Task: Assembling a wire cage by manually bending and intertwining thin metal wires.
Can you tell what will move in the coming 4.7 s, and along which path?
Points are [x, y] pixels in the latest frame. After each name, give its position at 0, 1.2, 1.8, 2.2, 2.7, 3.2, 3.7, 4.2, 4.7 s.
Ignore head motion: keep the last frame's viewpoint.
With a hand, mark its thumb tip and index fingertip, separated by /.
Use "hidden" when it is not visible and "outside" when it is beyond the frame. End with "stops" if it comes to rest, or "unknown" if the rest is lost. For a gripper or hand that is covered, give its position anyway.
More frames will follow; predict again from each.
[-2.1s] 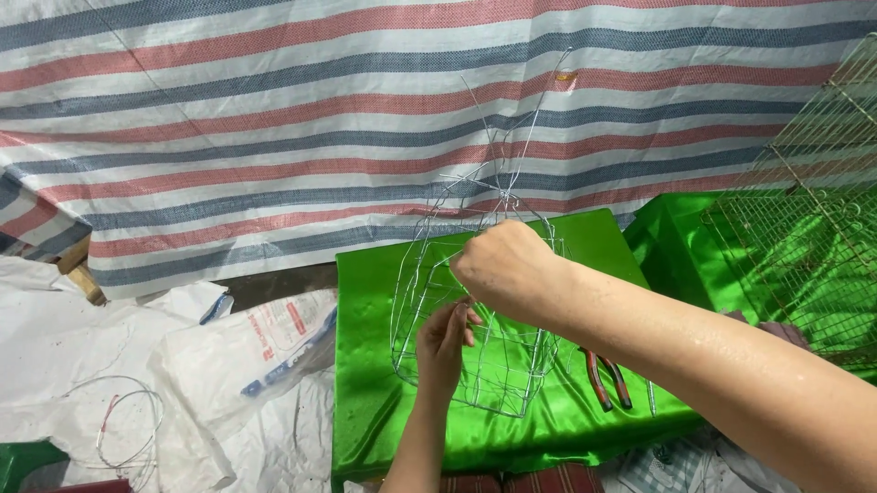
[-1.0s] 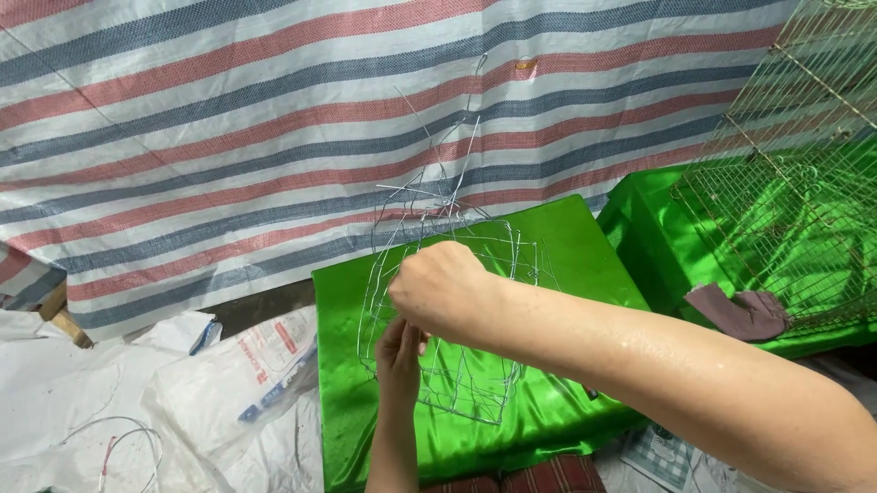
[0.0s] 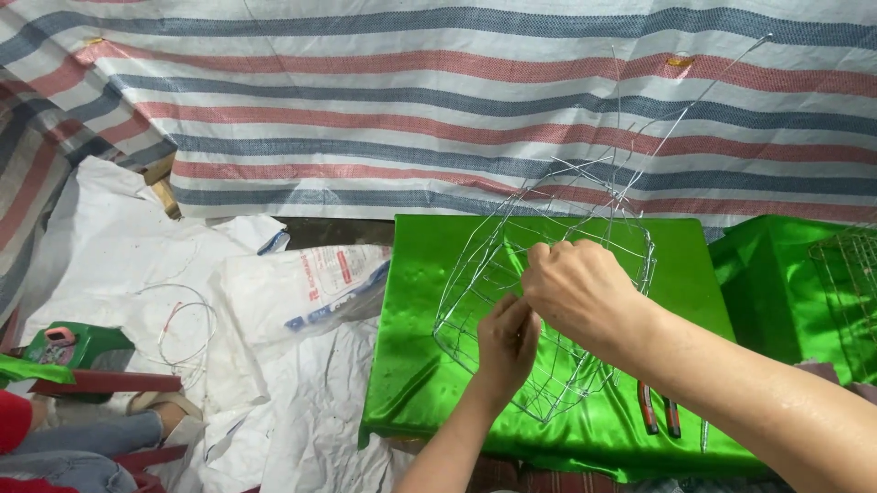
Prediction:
left hand: [534, 313]/[545, 314] [544, 312]/[547, 317] [546, 315]/[551, 310] [541, 314]/[541, 288] [538, 311]/[556, 299] [532, 305]/[543, 305] [540, 302]/[548, 281] [545, 304]/[552, 289] [544, 308]/[551, 290]
right hand: [557, 278]/[563, 289] [528, 316]/[551, 311] [563, 292]/[562, 300] [558, 291]/[560, 306] [571, 298]/[593, 323] [583, 318]/[592, 329] [603, 339]/[607, 304] [563, 254]/[544, 252] [573, 237]/[562, 228]

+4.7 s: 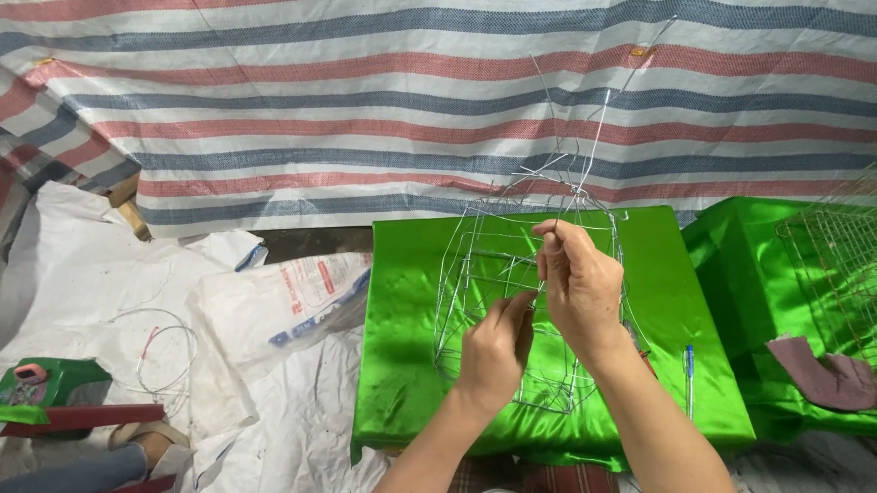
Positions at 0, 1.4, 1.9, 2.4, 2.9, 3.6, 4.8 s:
silver wire cage frame: [529, 290] [531, 277] [532, 264] [531, 269] [526, 268] [522, 271] [511, 272]
left hand: [527, 312]/[532, 293] [504, 317]/[489, 277] [529, 305]/[486, 248] [524, 300]/[486, 239] [513, 296]/[518, 272] [515, 245]/[514, 217] [503, 273]/[523, 256]
right hand: [549, 240]/[538, 231] [572, 321]/[576, 303] [577, 306]/[585, 283] [539, 315]/[549, 290] [542, 309]/[542, 296] [533, 315]/[535, 299] [543, 305]/[539, 294]

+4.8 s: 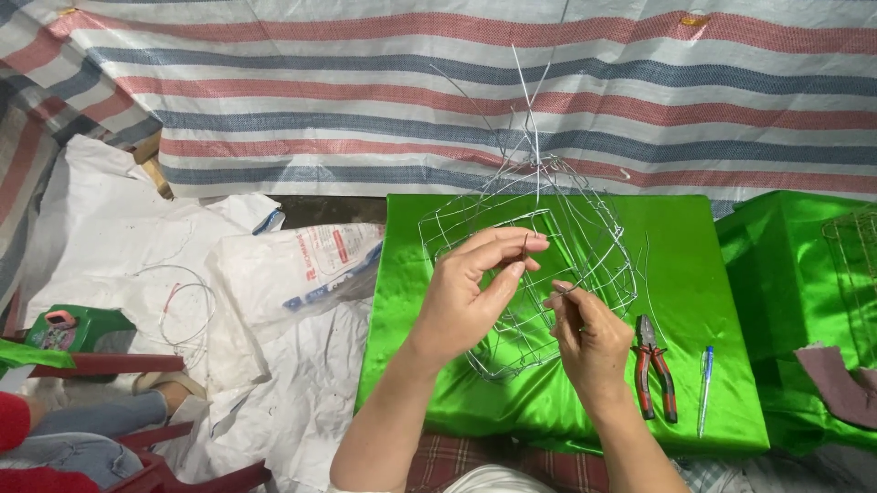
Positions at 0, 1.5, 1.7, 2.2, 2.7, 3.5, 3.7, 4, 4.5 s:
left hand: [520, 267]/[544, 249] [517, 255]/[522, 238] [509, 255]/[510, 241] [511, 253]/[524, 232] [509, 259]/[530, 242] [520, 251]/[524, 223] [511, 251]/[532, 224] [531, 289]/[517, 277] [502, 291]/[502, 284]
right hand: [560, 298]/[557, 287] [502, 323]/[537, 282] [501, 325]/[539, 283] [506, 323]/[542, 278] [504, 324]/[542, 279] [505, 326]/[536, 282] [506, 326]/[542, 284] [517, 321]/[549, 285] [533, 317]/[538, 289]

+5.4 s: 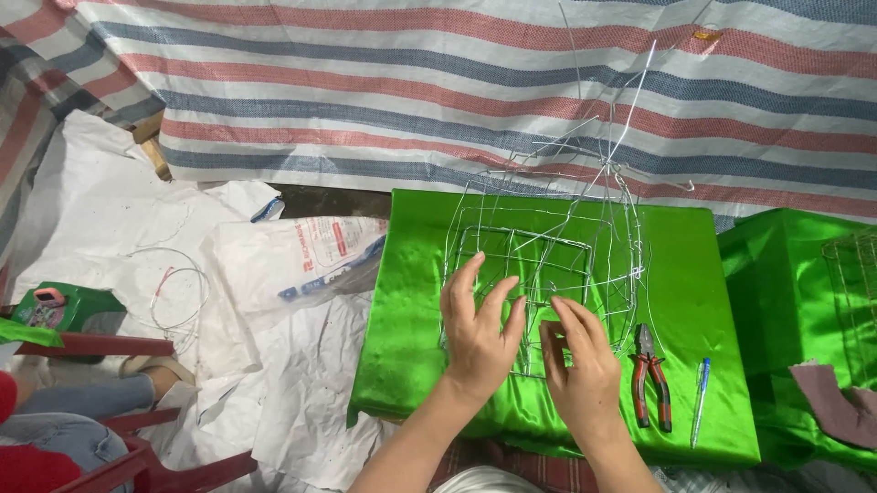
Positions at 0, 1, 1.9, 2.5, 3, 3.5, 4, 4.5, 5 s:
silver wire cage frame: [545, 266] [540, 257] [540, 254] [541, 250] [543, 243] [540, 238] [538, 236] [527, 233] [531, 235]
left hand: [523, 293]/[512, 276] [500, 311]/[504, 294] [508, 312]/[508, 294] [493, 272]/[498, 262] [503, 261]/[508, 249] [502, 260]/[506, 249] [513, 266]/[519, 256] [516, 267]/[516, 252] [524, 273]/[531, 240]
right hand: [546, 333]/[556, 300] [548, 277]/[554, 269] [554, 274]/[562, 266] [556, 275]/[556, 271] [563, 270]/[561, 269] [547, 295]/[557, 282] [528, 284]/[532, 263] [532, 287]/[525, 272] [535, 284]/[528, 280]

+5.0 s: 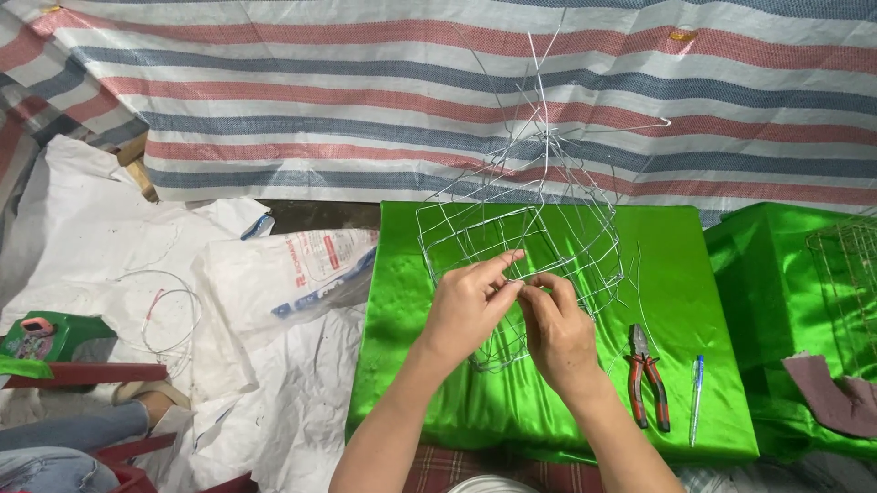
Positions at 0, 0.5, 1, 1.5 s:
right hand: [527, 294]/[520, 291] [527, 299]/[521, 293] [535, 307]/[526, 287] [564, 294]/[563, 276]

